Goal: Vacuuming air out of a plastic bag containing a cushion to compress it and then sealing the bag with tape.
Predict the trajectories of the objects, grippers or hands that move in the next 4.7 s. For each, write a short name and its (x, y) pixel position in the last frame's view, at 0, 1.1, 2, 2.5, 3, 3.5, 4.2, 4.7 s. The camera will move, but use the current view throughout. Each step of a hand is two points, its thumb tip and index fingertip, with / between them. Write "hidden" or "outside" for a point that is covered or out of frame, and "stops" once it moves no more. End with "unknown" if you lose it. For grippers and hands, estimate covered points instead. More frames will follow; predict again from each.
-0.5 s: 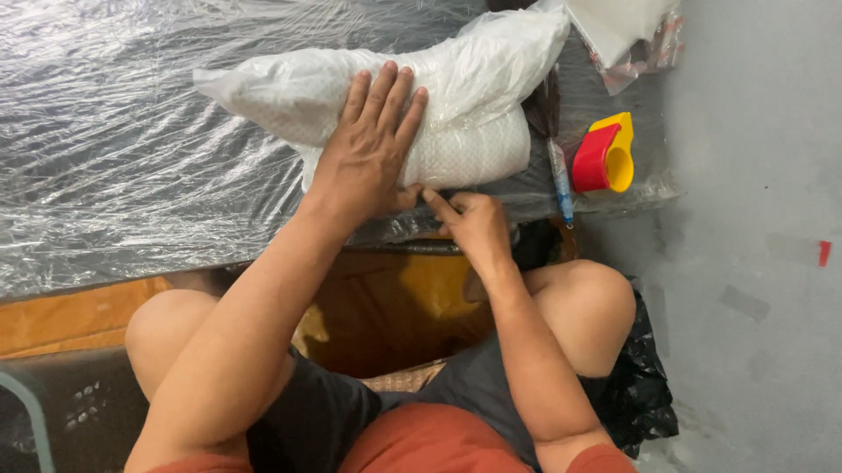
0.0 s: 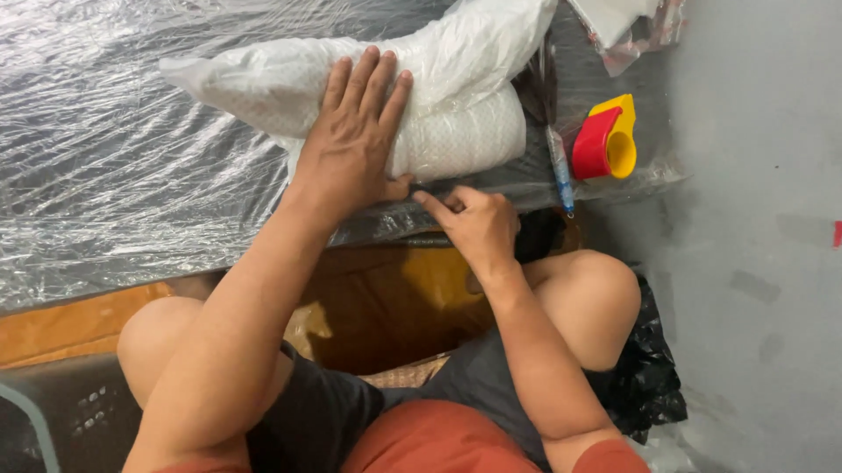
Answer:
white cushion in plastic bag: (405, 100) (403, 99) (397, 81) (397, 74) (393, 101) (406, 104) (398, 123) (405, 124)
left hand: (404, 179)/(403, 68) (403, 184)/(398, 67) (399, 176)/(398, 65) (403, 170)/(400, 68) (410, 176)/(399, 77) (405, 189)/(396, 85) (453, 109)/(409, 29) (402, 83)/(390, 52)

